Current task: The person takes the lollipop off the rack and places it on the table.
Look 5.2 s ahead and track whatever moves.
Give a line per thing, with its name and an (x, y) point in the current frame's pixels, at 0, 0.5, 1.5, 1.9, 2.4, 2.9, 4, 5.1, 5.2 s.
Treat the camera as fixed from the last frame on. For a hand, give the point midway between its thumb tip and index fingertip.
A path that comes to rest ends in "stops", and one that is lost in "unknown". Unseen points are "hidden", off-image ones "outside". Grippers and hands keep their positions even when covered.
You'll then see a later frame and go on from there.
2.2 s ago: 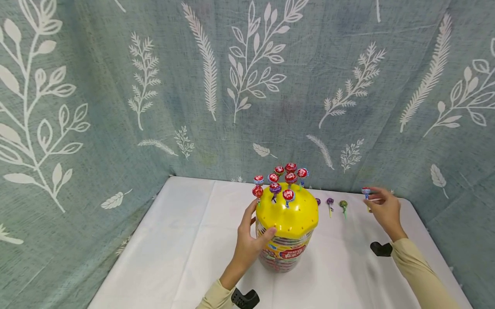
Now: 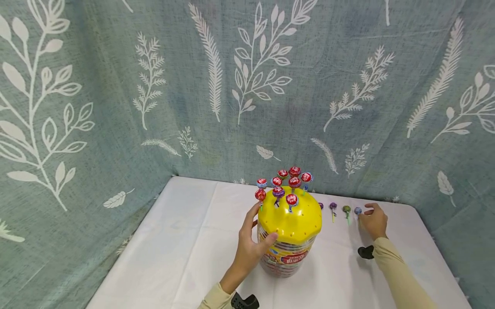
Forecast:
red and blue lollipop: (306, 179) (306, 179) (306, 179) (306, 179) (306, 179) (308, 179) (314, 174) (354, 176) (356, 177)
right hand: (354, 210) (351, 196) (343, 182) (332, 181) (312, 182) (299, 181) (304, 176) (343, 179) (345, 179)

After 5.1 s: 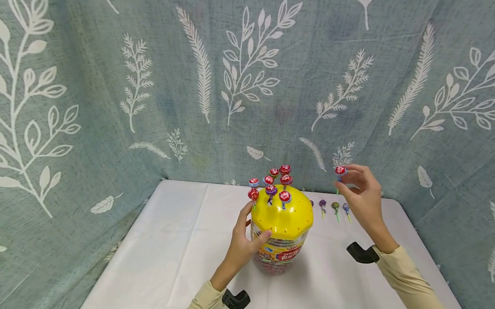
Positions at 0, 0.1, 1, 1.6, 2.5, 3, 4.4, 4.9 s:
red and blue lollipop: (340, 173) (342, 174) (357, 187) (361, 195) (357, 206) stops
right hand: (330, 175) (333, 176) (347, 189) (353, 197) (351, 210) (349, 214) (342, 187) (335, 184)

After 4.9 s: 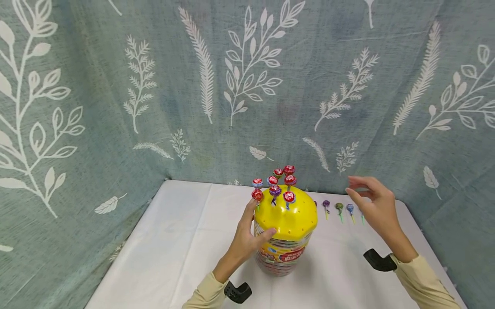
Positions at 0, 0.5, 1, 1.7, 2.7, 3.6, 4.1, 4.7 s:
red and blue lollipop: (289, 198) (289, 198) (289, 198) (289, 198) (326, 178) (358, 180) (356, 189) (368, 195)
right hand: (338, 185) (326, 190) (300, 198) (278, 202) (315, 184) (346, 185) (345, 193) (357, 197)

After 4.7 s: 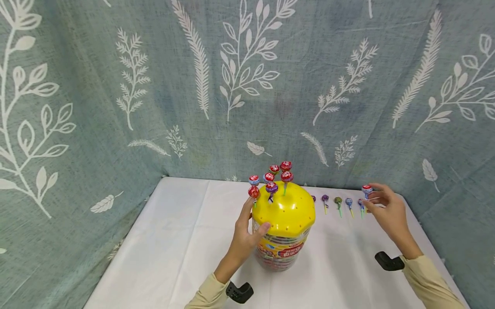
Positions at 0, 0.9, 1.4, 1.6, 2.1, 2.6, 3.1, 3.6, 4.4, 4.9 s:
red and blue lollipop: (367, 190) (375, 195) (373, 205) stops
right hand: (355, 192) (365, 197) (367, 208) (365, 212) (364, 211) (367, 211) (366, 195) (353, 184) (331, 179) (313, 183)

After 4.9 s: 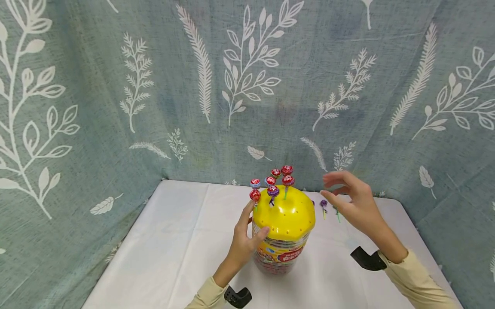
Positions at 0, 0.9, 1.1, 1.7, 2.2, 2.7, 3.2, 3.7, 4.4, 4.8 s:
red lollipop with green stick: (288, 181) (288, 181) (288, 181) (295, 176) (313, 175) (327, 182) (329, 194) (322, 204) (318, 215) (317, 220)
right hand: (314, 186) (279, 186) (277, 185) (286, 179) (303, 179) (316, 185) (318, 196) (311, 205) (307, 215) (305, 221)

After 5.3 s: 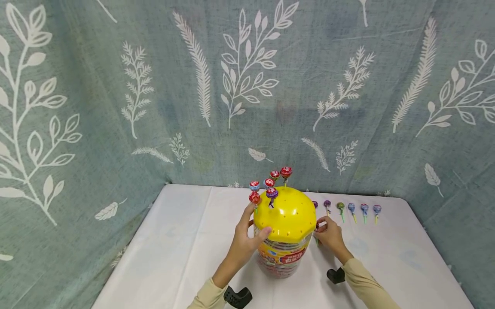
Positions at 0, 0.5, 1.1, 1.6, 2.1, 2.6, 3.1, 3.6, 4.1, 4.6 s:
red lollipop with yellow stick: (286, 173) (286, 173) (286, 173) (286, 173) (286, 173) (286, 173) (286, 173) (286, 173) (292, 168) (306, 174)
right hand: (306, 228) (309, 220) (310, 201) (307, 188) (303, 181) (295, 177) (279, 174) (275, 175) (282, 170) (295, 176)

